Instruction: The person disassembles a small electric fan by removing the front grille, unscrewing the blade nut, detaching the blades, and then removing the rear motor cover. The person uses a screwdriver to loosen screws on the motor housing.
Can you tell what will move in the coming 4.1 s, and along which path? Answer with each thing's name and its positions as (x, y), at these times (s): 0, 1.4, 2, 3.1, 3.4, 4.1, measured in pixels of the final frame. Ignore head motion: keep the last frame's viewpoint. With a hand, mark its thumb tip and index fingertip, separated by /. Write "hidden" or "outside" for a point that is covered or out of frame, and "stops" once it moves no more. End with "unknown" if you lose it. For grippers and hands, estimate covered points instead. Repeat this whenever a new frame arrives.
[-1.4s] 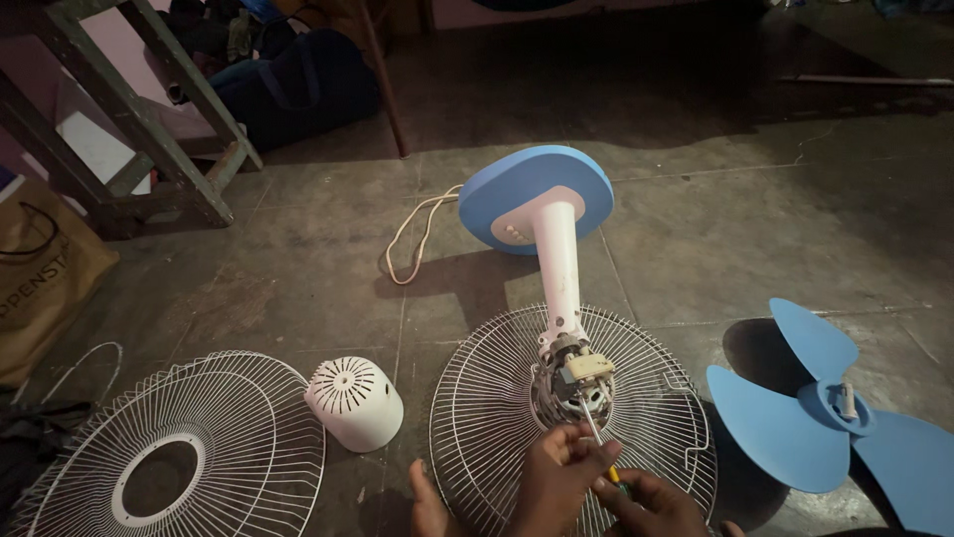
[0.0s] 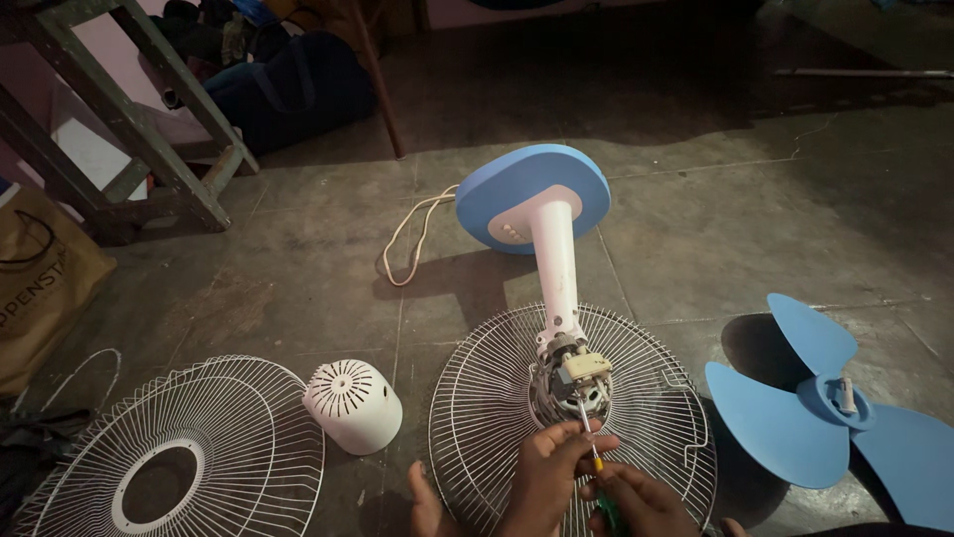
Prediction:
screwdriver with green and yellow handle: (598, 462) (648, 460) (652, 453) (643, 450) (634, 443) (628, 473)
left hand: (582, 438)/(596, 430) (578, 406)/(587, 414) (579, 404)/(585, 410) (490, 390)/(497, 394) (430, 354)/(427, 354) (415, 359)/(411, 363)
right hand: (605, 474)/(595, 477) (624, 456)/(620, 463) (629, 451)/(626, 456) (620, 440)/(617, 449) (613, 440)/(612, 449) (606, 459)/(609, 464)

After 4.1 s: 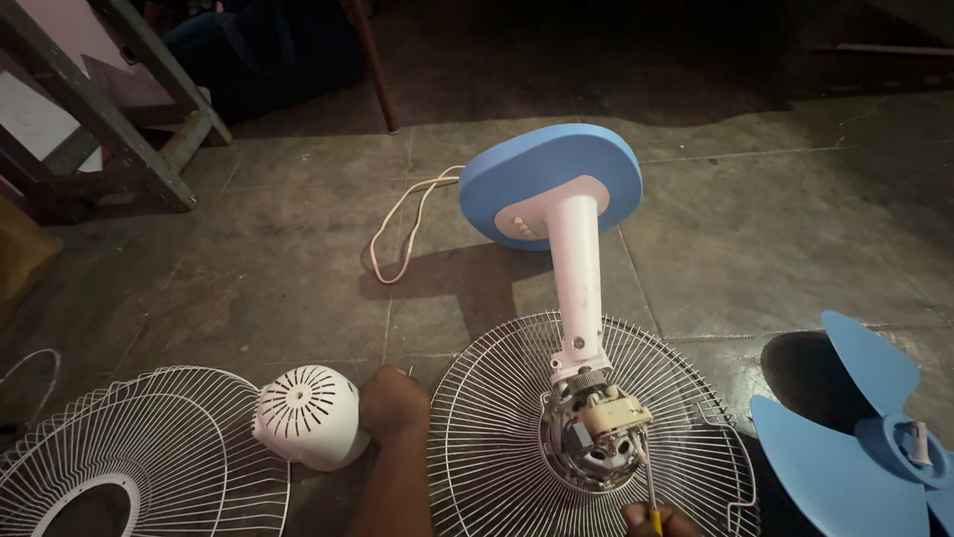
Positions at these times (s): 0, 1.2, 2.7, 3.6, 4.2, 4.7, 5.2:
screwdriver with green and yellow handle: (656, 519) (686, 479) (646, 513) (650, 522) (639, 507) (633, 500) (637, 508)
small metal screw: (410, 371) (430, 406) stops
left hand: (406, 380)/(402, 383) (614, 471)/(593, 440) (627, 498)/(613, 434) (659, 496)/(659, 519) (633, 474)/(655, 491) (622, 469)/(619, 462) (618, 435)/(619, 404)
right hand: (630, 501)/(633, 506) (663, 484)/(658, 466) (665, 532)/(638, 506) (650, 533)/(640, 522) outside outside (672, 536)/outside

